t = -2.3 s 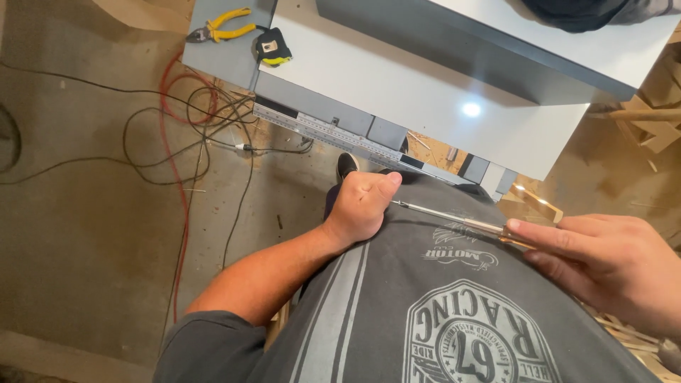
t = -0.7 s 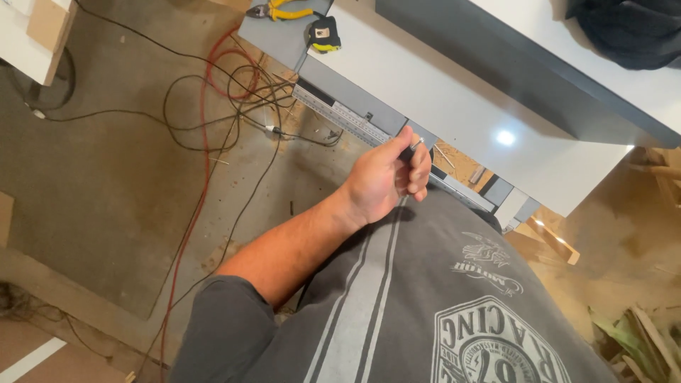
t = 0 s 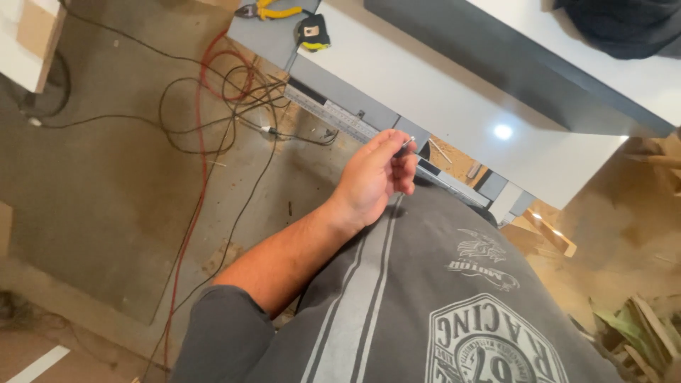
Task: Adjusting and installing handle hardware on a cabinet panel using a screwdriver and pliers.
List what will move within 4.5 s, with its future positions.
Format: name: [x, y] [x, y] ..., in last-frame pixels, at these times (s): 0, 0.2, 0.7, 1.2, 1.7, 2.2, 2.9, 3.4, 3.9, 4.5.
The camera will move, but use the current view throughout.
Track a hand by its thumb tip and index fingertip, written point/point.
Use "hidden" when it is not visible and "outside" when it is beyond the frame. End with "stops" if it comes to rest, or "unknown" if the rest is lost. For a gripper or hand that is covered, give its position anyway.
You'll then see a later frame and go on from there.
screwdriver with brown handle: hidden hidden [492, 130] [513, 129] [519, 127] [623, 138] [599, 157] [594, 163] stops
small black knob: [401, 150] [413, 158] [447, 183] [457, 177] [466, 182] [473, 94] [482, 60] [482, 62] [487, 59] [487, 56]
silver screw: [410, 140] [416, 147] [462, 180] [473, 177] [477, 177] [487, 78] [492, 46] [490, 49] [495, 46] [495, 45]
left hand: [399, 136]/[410, 147] [405, 143]/[414, 152] [463, 193]/[455, 176] [459, 184]/[462, 167] [470, 190]/[468, 171] [480, 104]/[471, 93] [491, 67]/[475, 62] [489, 69]/[475, 59] [496, 64]/[480, 59] [495, 63]/[480, 59]
right hand: outside [677, 287]/[671, 296] [470, 175]/[466, 187] [481, 178]/[475, 179] [483, 172]/[477, 173] [633, 145]/[642, 124] [612, 151]/[629, 129] [604, 155]/[624, 133] [606, 154]/[622, 135] [603, 154]/[618, 135]

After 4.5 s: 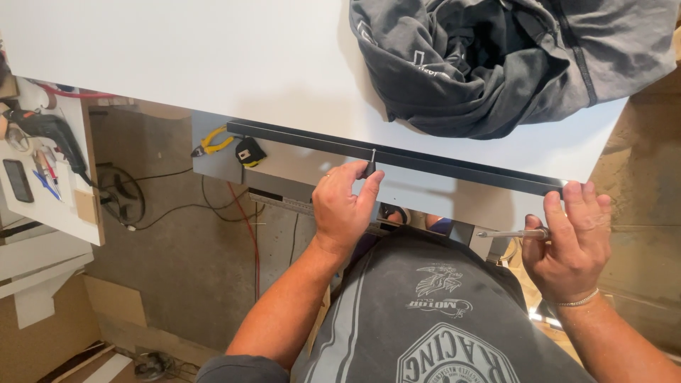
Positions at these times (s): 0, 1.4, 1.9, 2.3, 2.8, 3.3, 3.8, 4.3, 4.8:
screwdriver with brown handle: [524, 233] [471, 227] [396, 309] [386, 311] [389, 311] [396, 310] [400, 312] [409, 306] [388, 331]
small black knob: [370, 168] [313, 249] hidden hidden hidden hidden hidden hidden hidden
silver screw: [373, 155] [325, 245] [305, 274] [300, 283] [293, 297] [296, 294] [299, 295] [303, 294] [307, 292]
left hand: [378, 174]/[366, 170] [319, 256]/[324, 243] [289, 263]/[300, 279] [284, 269]/[294, 288] [272, 291]/[294, 291] [273, 296]/[301, 286] [274, 292]/[301, 291] [279, 289]/[307, 291] [283, 285]/[307, 290]
right hand: [538, 219]/[549, 195] [482, 254]/[490, 237] [426, 350]/[419, 316] [422, 347]/[411, 325] [424, 333]/[408, 316] [431, 345]/[421, 319] [441, 334]/[426, 337] [472, 334]/[456, 329] [439, 374]/[436, 361]

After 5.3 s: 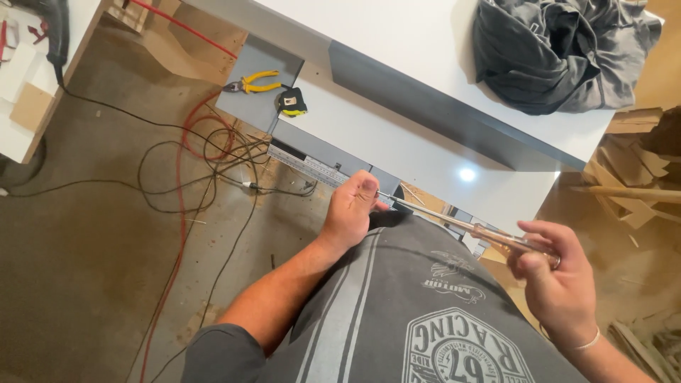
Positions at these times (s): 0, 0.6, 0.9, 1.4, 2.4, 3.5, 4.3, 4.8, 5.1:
screwdriver with brown handle: [472, 229] [465, 220] [468, 227] [467, 199] [434, 240] [490, 159] [489, 145] [464, 152] [490, 137]
small black knob: hidden hidden hidden [406, 217] hidden [448, 161] [447, 141] [397, 59] [396, 17]
silver screw: [383, 194] [376, 189] [392, 199] [422, 217] [398, 229] [456, 166] [453, 153] [431, 147] [442, 136]
left hand: [369, 178]/[374, 201] [365, 174]/[372, 194] [375, 183]/[379, 200] [420, 227]/[417, 214] [389, 221]/[391, 229] [449, 169]/[459, 152] [442, 149]/[457, 138] [416, 67]/[405, 65] [399, 25]/[394, 16]
right hand: [532, 245]/[511, 238] [503, 246]/[502, 225] [488, 242]/[484, 231] [427, 214]/[432, 244] [406, 231]/[400, 233] [459, 170]/[454, 176] [456, 157]/[450, 165] [439, 150]/[433, 154] [446, 142]/[437, 150]

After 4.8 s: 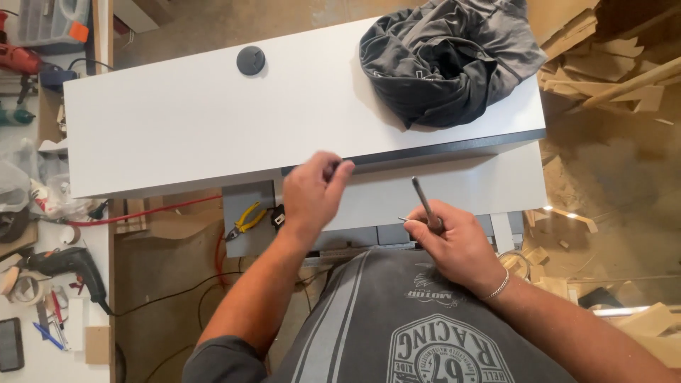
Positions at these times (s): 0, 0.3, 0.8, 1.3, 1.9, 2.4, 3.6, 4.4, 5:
screwdriver with brown handle: [429, 212] [443, 186] [427, 183] [406, 181] [346, 208] [341, 189] [348, 189] stops
small black knob: [334, 167] [317, 125] stops
silver screw: [402, 219] [405, 206] [391, 207] [372, 209] [298, 247] [271, 280] [277, 269] [422, 242] [412, 253]
yellow-handled pliers: [245, 222] [245, 222] [245, 222] [245, 222] [245, 222] [245, 222] [284, 238] [458, 228] [428, 272]
left hand: [351, 164]/[343, 165] [323, 129]/[316, 125] [324, 134]/[320, 121] [354, 212]/[358, 205] [295, 246]/[297, 248] [272, 282]/[274, 280] [276, 275]/[280, 271] [414, 244]/[427, 243] [401, 256]/[399, 262]
right hand: [409, 219]/[408, 223] [410, 209]/[408, 218] [397, 207]/[398, 219] [375, 210]/[378, 224] [347, 229]/[354, 225] [356, 203]/[337, 199] [288, 252]/[297, 251] [432, 235]/[428, 235] [416, 281]/[409, 266]

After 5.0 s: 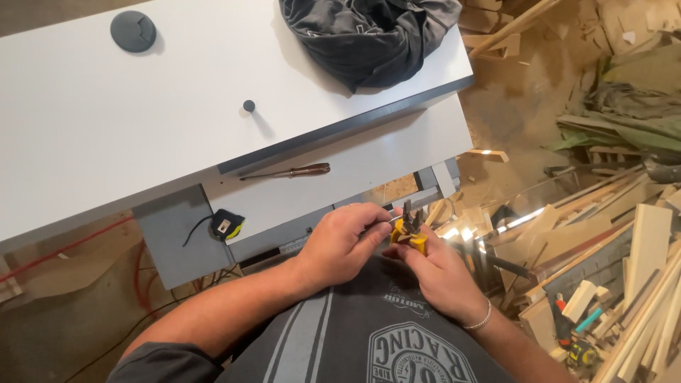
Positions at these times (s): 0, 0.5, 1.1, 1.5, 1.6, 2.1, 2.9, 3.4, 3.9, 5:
silver screw: [395, 219] [387, 231] [387, 232] [388, 231] [387, 232] [388, 235] hidden hidden hidden hidden
yellow-handled pliers: [409, 233] [402, 244] [402, 240] [399, 240] [399, 240] [401, 243] [432, 233] [457, 244] [486, 245] [534, 231]
left hand: [385, 226]/[383, 231] [383, 235]/[385, 231] [385, 236]/[385, 234] [385, 236]/[383, 234] [386, 236]/[384, 234] [384, 240]/[380, 238] [416, 229]/[410, 228] [448, 238]/[438, 236] [477, 240]/[467, 237] [533, 228]/[520, 225]
right hand: [400, 245]/[387, 233] [398, 256]/[385, 249] [396, 249]/[383, 248] [388, 241]/[380, 246] [388, 240]/[379, 245] [391, 248]/[379, 245] [412, 235]/[416, 238] [440, 240]/[435, 247] [468, 247]/[461, 257] [513, 230]/[504, 237]

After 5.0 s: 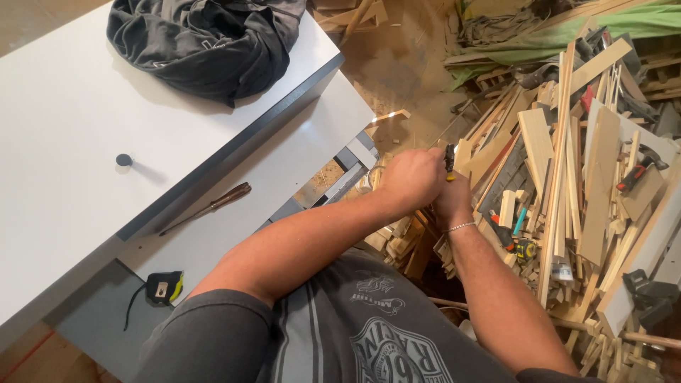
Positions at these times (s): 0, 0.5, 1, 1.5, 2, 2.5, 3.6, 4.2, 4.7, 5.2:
yellow-handled pliers: [450, 172] [428, 179] [416, 192] [417, 195] [417, 196] [419, 200] [425, 205] stops
left hand: [444, 172]/[433, 173] [417, 174]/[407, 175] [406, 183]/[404, 186] [408, 187]/[405, 190] [408, 189]/[405, 191] [407, 193]/[406, 194] [418, 198]/[413, 200] [416, 198]/[410, 201] stops
right hand: [434, 178]/[430, 187] [413, 186]/[418, 184] [405, 192]/[398, 200] [407, 203]/[400, 201] [406, 203]/[397, 198] [410, 206]/[400, 208] [415, 211]/[404, 212] [415, 214]/[404, 208] [412, 210]/[402, 204] [410, 210]/[400, 208]

